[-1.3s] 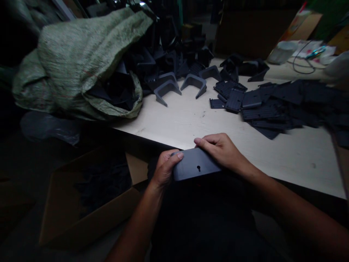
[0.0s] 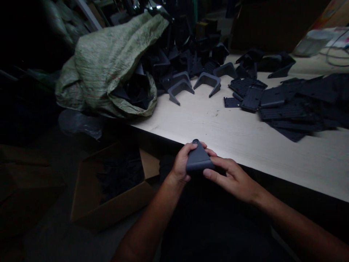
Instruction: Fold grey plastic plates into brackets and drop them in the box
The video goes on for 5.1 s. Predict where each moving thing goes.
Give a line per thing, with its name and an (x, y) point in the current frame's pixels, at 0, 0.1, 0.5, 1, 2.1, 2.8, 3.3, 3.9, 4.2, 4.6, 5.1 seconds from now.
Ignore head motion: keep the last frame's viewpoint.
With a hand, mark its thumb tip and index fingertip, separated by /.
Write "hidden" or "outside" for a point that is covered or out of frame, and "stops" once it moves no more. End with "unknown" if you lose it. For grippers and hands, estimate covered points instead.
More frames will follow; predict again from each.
grey folded plastic bracket with keyhole: (198, 159) (200, 158) (197, 160) (201, 166) (208, 170) (217, 158) (204, 162) (188, 175) (125, 167) hidden hidden
left hand: (198, 144)/(206, 146) (197, 144)/(204, 145) (191, 145)/(197, 145) (189, 145)/(194, 146) (184, 144)/(187, 146) (202, 163)/(203, 161) (201, 146)/(204, 146) (179, 163)/(185, 167) (112, 173)/(120, 167) (149, 182)/(152, 179) (146, 159)/(149, 159)
right hand: (203, 172)/(200, 173) (206, 168)/(201, 171) (203, 165)/(201, 168) (209, 161)/(202, 164) (213, 157)/(212, 165) (224, 146)/(214, 155) (205, 167)/(204, 170) (193, 180)/(192, 172) (203, 164)/(202, 160) unknown

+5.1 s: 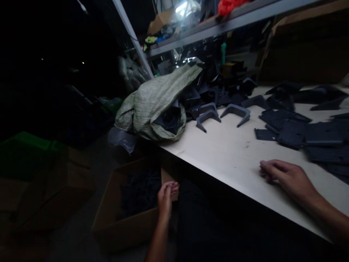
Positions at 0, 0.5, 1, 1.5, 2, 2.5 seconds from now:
grey ribbed U-shaped plastic base: hidden hidden (193, 94) (192, 94) (206, 108) (203, 117)
left hand: (172, 183)/(174, 183) (195, 129)/(193, 129) (189, 94)/(186, 97) (194, 99)/(192, 103) (210, 119)/(207, 121) (205, 124)/(203, 125)

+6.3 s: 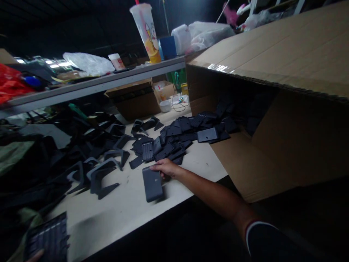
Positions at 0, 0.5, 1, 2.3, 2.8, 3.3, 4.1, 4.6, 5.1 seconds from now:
grey plastic plate with keyhole: (153, 183) (159, 184) (168, 175) hidden hidden (156, 194) (130, 204) outside outside
right hand: (148, 168)/(154, 171) (155, 171)/(162, 174) (163, 165)/(162, 168) unknown

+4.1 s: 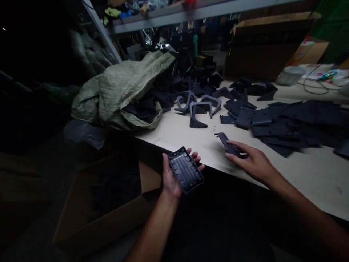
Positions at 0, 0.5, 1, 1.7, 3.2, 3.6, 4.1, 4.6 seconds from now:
grey ribbed U-shaped plastic base: (185, 170) (189, 157) (187, 154) (191, 162) hidden hidden (188, 165) hidden
grey plastic plate with keyhole: (229, 146) (201, 160) (197, 159) (196, 168) (198, 164) (194, 156) (191, 174) (190, 173)
left hand: (165, 153)/(189, 150) (183, 148)/(200, 147) (187, 150)/(202, 148) (186, 145)/(191, 150) (187, 158)/(190, 165) (186, 160)/(188, 162) (190, 155)/(196, 158) (183, 155)/(186, 155)
right hand: (226, 155)/(226, 143) (199, 175)/(197, 156) (198, 175)/(197, 156) (195, 169)/(196, 168) (203, 145)/(206, 150) (198, 154)/(197, 166) (194, 180)/(194, 184) (198, 170)/(197, 179)

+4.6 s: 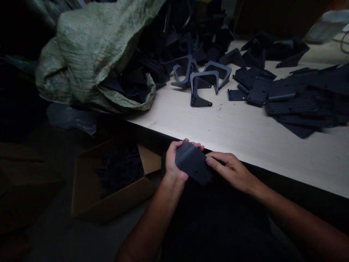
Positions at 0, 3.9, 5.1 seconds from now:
grey plastic plate with keyhole: outside outside (278, 117)
right hand: (205, 161)/(203, 169) (327, 129)/(346, 111) (304, 129)/(294, 111)

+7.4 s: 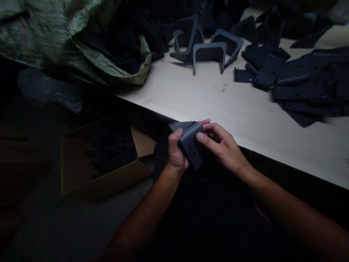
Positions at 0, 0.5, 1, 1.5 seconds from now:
grey ribbed U-shaped plastic base: (183, 134) (184, 141) hidden hidden
grey plastic plate with keyhole: (193, 146) (192, 152) (203, 160) (201, 150)
left hand: (180, 128)/(202, 124) (180, 122)/(183, 128) (200, 134)/(192, 148) (186, 125)/(186, 140)
right hand: (197, 138)/(197, 132) (189, 147)/(189, 141) (194, 148)/(196, 149) (205, 132)/(207, 144)

